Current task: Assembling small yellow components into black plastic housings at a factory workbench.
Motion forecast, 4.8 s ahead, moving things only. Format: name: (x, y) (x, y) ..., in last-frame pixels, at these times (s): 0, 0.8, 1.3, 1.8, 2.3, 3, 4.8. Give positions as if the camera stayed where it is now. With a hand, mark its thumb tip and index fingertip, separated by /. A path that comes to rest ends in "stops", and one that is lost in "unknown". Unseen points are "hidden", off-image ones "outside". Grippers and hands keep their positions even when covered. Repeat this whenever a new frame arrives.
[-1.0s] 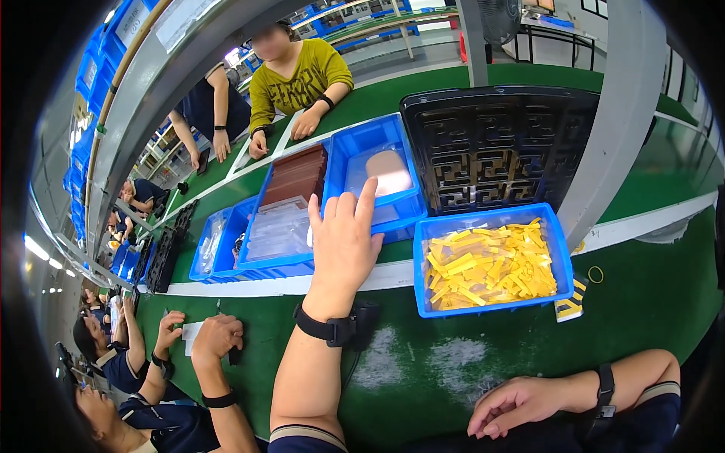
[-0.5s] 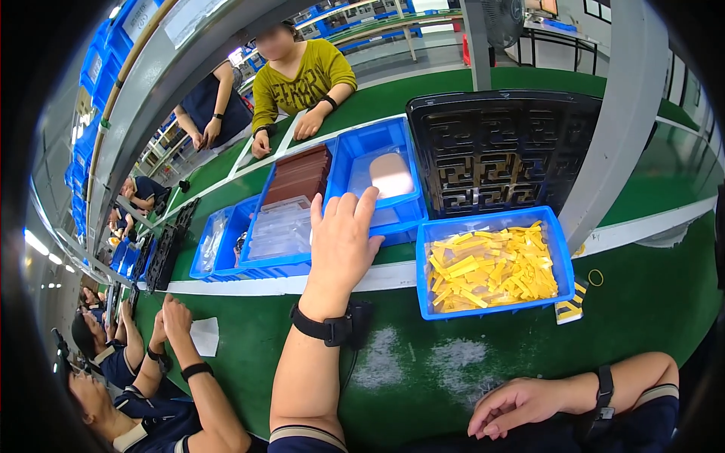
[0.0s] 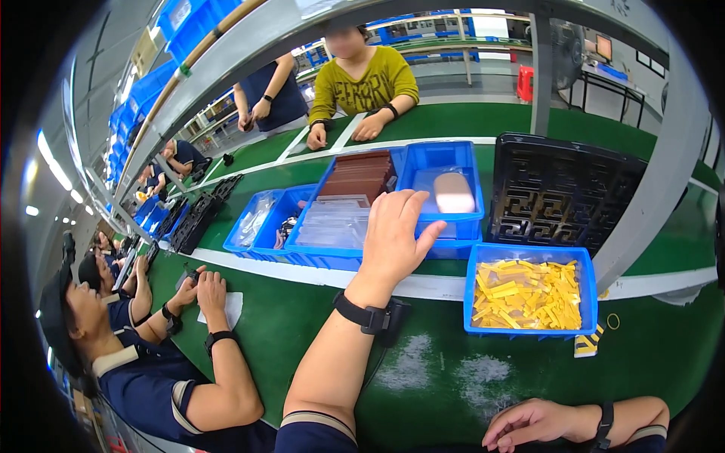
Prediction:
left hand: (440, 226)/(426, 195) (436, 233)/(431, 210) (436, 232)/(432, 208) unknown

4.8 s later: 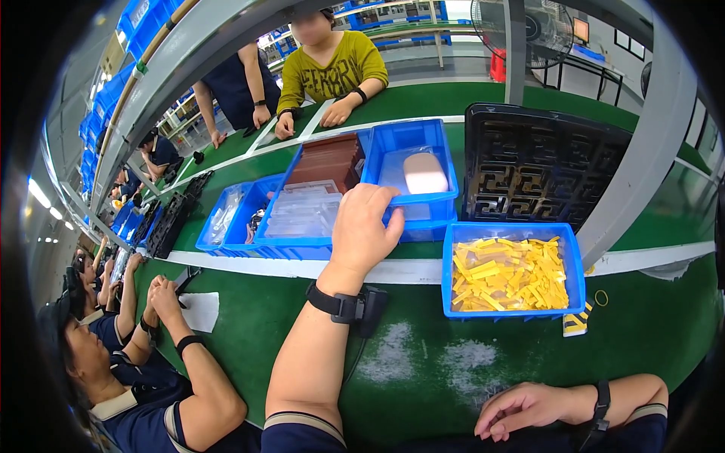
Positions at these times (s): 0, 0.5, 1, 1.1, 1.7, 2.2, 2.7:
left hand: (398, 211)/(395, 197) (390, 212)/(395, 197) (387, 213)/(394, 195) (387, 212)/(393, 196) (396, 214)/(400, 194) (398, 212)/(398, 195) (382, 212)/(385, 191)

